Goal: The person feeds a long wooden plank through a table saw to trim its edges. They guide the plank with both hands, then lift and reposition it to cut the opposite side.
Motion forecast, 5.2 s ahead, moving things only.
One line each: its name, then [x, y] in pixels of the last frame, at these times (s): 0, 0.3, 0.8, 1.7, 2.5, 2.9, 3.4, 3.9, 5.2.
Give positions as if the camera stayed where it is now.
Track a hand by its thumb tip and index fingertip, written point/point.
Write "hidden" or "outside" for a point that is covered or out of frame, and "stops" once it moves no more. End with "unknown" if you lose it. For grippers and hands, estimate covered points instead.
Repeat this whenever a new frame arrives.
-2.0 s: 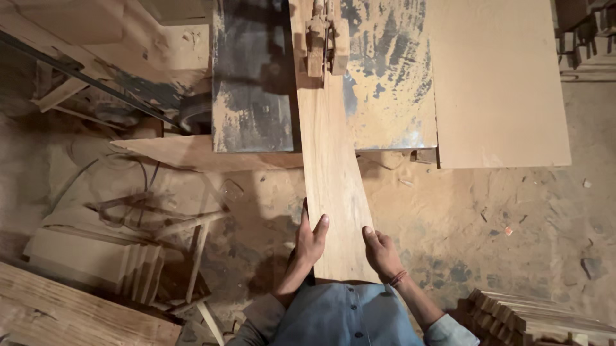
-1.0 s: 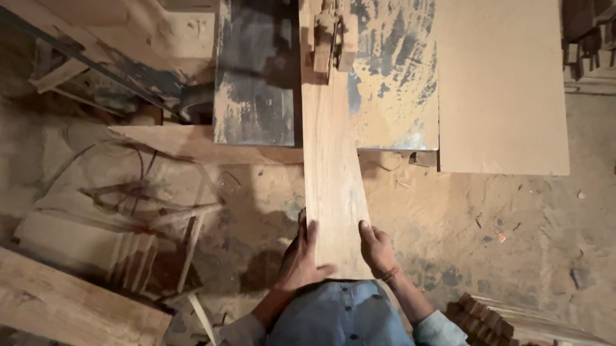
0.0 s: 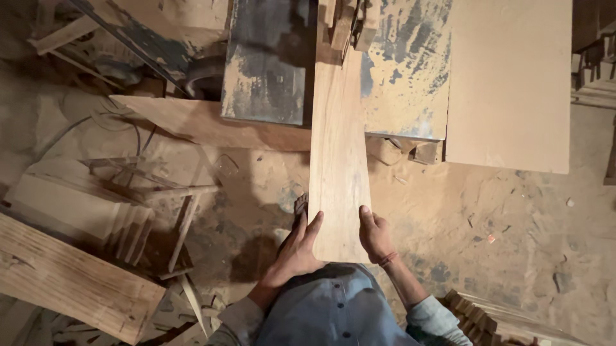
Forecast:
long light wooden plank: [339, 142] [340, 142] [339, 139] [338, 138] [337, 140] [336, 138] [335, 135] [335, 133] [334, 129]
left hand: [332, 261]/[321, 209] [333, 259]/[319, 208] [331, 256]/[318, 205] [326, 248]/[316, 199] [324, 255]/[314, 207] [323, 245]/[315, 199] [324, 241]/[310, 196] [324, 243]/[310, 195] [323, 234]/[309, 187]
right hand: [365, 208]/[359, 226] [365, 206]/[360, 224] [364, 202]/[361, 221] [361, 197]/[358, 216] [359, 204]/[354, 224] [358, 197]/[354, 218] [356, 193]/[351, 214] [343, 248]/[364, 208] [342, 240]/[363, 199]

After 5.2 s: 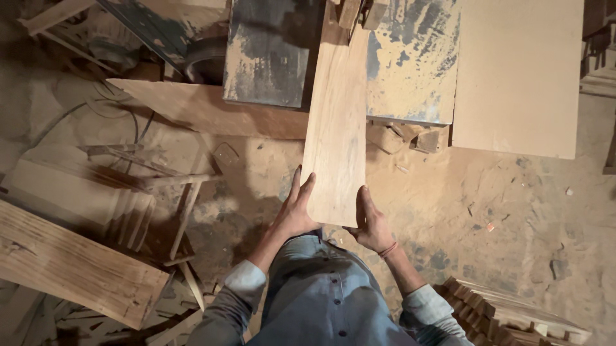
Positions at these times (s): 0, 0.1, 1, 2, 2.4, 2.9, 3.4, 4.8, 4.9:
long light wooden plank: [338, 114] [338, 113] [337, 109] [338, 105] [338, 104] [338, 104] [338, 105] [337, 99] [337, 99]
left hand: [326, 221]/[312, 173] [327, 219]/[311, 172] [326, 216]/[311, 167] [323, 208]/[312, 157] [321, 204]/[311, 154] [324, 209]/[310, 161] [319, 210]/[307, 161] [316, 204]/[306, 150] [317, 202]/[307, 148]
right hand: [345, 226]/[367, 185] [347, 227]/[367, 185] [345, 220]/[366, 180] [342, 214]/[365, 171] [344, 212]/[365, 170] [343, 213]/[364, 176] [341, 217]/[360, 178] [341, 208]/[360, 167] [341, 207]/[361, 167]

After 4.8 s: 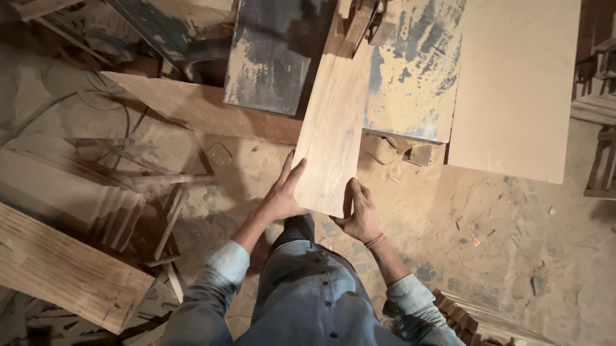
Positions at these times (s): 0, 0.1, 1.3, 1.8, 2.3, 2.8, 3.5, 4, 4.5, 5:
long light wooden plank: [337, 109] [337, 109] [335, 103] [337, 102] [337, 100] [337, 99] [338, 92] [338, 88] [337, 84] [336, 82]
left hand: [309, 212]/[303, 157] [311, 210]/[304, 156] [313, 202]/[302, 151] [314, 199]/[305, 148] [315, 194]/[307, 142] [315, 190]/[307, 139] [314, 183]/[307, 132] [312, 182]/[306, 128] [313, 179]/[306, 124] [315, 175]/[307, 120]
right hand: [334, 217]/[355, 178] [334, 217]/[356, 178] [333, 211]/[355, 171] [335, 206]/[357, 166] [341, 204]/[357, 161] [340, 201]/[359, 158] [339, 195]/[357, 152] [339, 191]/[357, 147] [339, 186]/[356, 142] [340, 183]/[358, 140]

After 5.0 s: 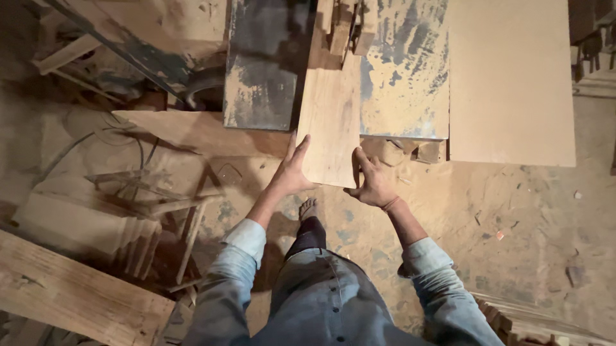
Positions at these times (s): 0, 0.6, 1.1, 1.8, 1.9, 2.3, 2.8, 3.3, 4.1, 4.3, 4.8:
long light wooden plank: [331, 93] [333, 91] [332, 88] [332, 89] [333, 89] [333, 87] [333, 84] [333, 81] [332, 77] stops
left hand: [321, 185]/[307, 133] [320, 183]/[308, 129] [321, 178]/[308, 124] [321, 176]/[308, 122] [322, 174]/[308, 120] [322, 173]/[309, 117] [322, 171]/[309, 113] [321, 166]/[309, 110] [320, 161]/[308, 103] stops
right hand: [346, 191]/[359, 146] [348, 187]/[361, 142] [347, 182]/[360, 137] [350, 177]/[358, 149] [351, 176]/[358, 148] [351, 174]/[358, 145] [351, 171]/[358, 141] [352, 167]/[357, 137] [350, 162]/[356, 133] stops

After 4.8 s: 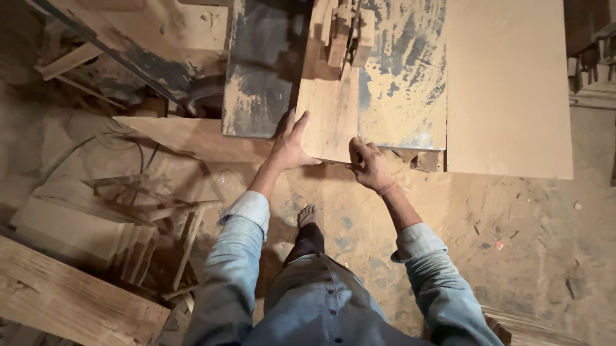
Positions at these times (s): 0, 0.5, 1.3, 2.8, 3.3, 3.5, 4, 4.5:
long light wooden plank: [329, 83] [329, 82] [328, 79] [328, 70] [328, 68] [328, 67] [326, 64] [326, 61]
left hand: [319, 165]/[305, 109] [319, 163]/[305, 105] [318, 156]/[305, 100] [320, 147]/[307, 90] [318, 144]/[307, 88] [318, 143]/[306, 87] [317, 139]/[307, 83] [318, 136]/[306, 80]
right hand: [347, 167]/[354, 137] [348, 164]/[352, 137] [350, 156]/[352, 131] [352, 147]/[354, 120] [346, 143]/[356, 131] [353, 137]/[354, 125] [345, 138]/[355, 125] [347, 134]/[354, 119]

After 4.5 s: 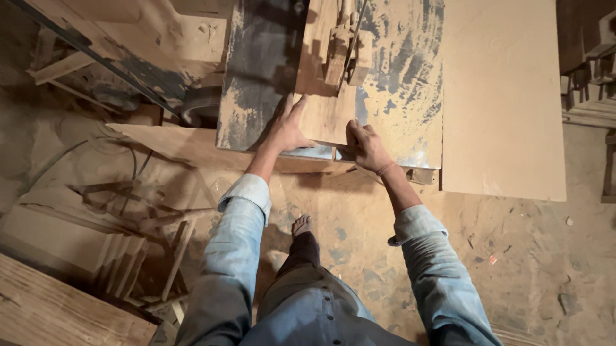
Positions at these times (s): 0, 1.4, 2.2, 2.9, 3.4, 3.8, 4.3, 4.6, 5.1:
long light wooden plank: [323, 75] [324, 67] [323, 61] [323, 55] [323, 48] [324, 43] stops
left hand: [314, 149]/[304, 93] [317, 137]/[304, 88] [317, 133]/[304, 89] [318, 128]/[302, 87] [318, 124]/[309, 66] [318, 121]/[306, 67] [318, 120]/[308, 64] [318, 119]/[306, 63] [319, 116]/[306, 56]
right hand: [343, 148]/[350, 134] [343, 142]/[349, 117] [353, 134]/[351, 108] [358, 129]/[352, 100] [357, 126]/[351, 97] [359, 123]/[351, 94] [361, 124]/[351, 93] [361, 124]/[352, 89] [357, 119]/[350, 90]

